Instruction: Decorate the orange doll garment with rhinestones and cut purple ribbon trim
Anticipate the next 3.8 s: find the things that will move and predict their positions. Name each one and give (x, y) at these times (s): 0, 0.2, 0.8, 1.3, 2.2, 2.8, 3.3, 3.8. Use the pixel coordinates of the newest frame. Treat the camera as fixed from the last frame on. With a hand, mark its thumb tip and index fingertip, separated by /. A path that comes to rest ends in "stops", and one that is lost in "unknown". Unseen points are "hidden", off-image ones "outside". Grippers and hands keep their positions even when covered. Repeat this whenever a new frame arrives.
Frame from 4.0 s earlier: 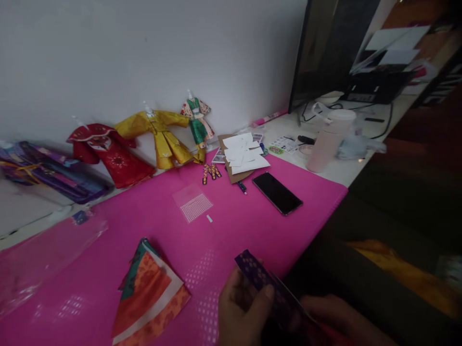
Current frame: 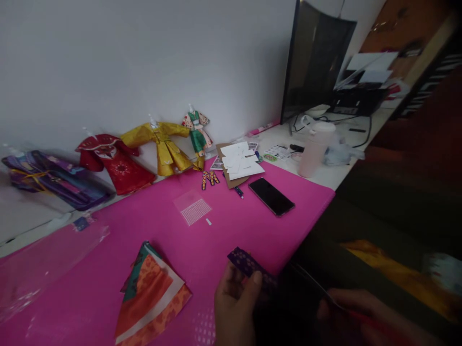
purple patterned ribbon: (253, 268) (244, 271) (224, 296) (238, 306) (244, 305) (244, 307) (252, 312) (254, 311)
red-handled scissors: hidden hidden hidden hidden (300, 287) (302, 286) (302, 335) (301, 333)
left hand: (260, 269)/(248, 256) (245, 266)/(237, 258) (221, 286)/(216, 282) (227, 288)/(230, 287) (219, 291)/(219, 292) (229, 296)/(223, 300) (256, 302)/(249, 305) (253, 297)/(248, 303)

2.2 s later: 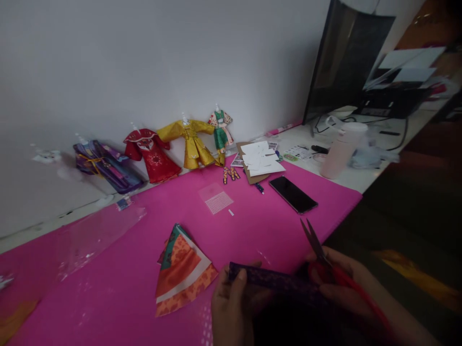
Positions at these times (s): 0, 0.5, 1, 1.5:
purple patterned ribbon: (273, 280) (271, 283) (280, 286) (281, 287)
red-handled scissors: (329, 269) (328, 273) (329, 314) (327, 313)
left hand: (250, 265)/(248, 267) (260, 269)/(252, 274) (285, 278)/(276, 281) (280, 275)/(275, 281)
right hand: (312, 287)/(303, 264) (312, 294)/(304, 276) (322, 337)/(303, 316) (320, 338)/(303, 316)

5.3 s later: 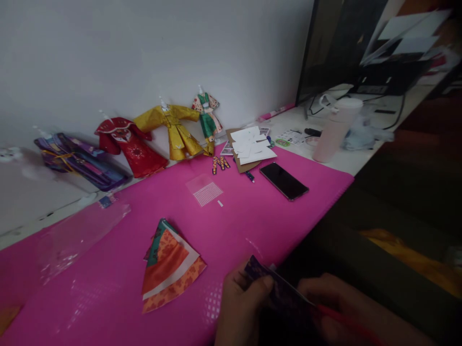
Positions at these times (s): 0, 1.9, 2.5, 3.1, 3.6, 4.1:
purple patterned ribbon: (278, 287) (262, 262) (264, 265) (264, 266) (269, 268) (255, 267)
red-handled scissors: hidden (366, 271) (316, 253) (304, 252) (314, 257) (300, 258)
left hand: (274, 278)/(271, 279) (257, 252)/(262, 252) (243, 252)/(241, 253) (230, 261)/(224, 250) (279, 283)/(274, 256) (274, 279)/(243, 241)

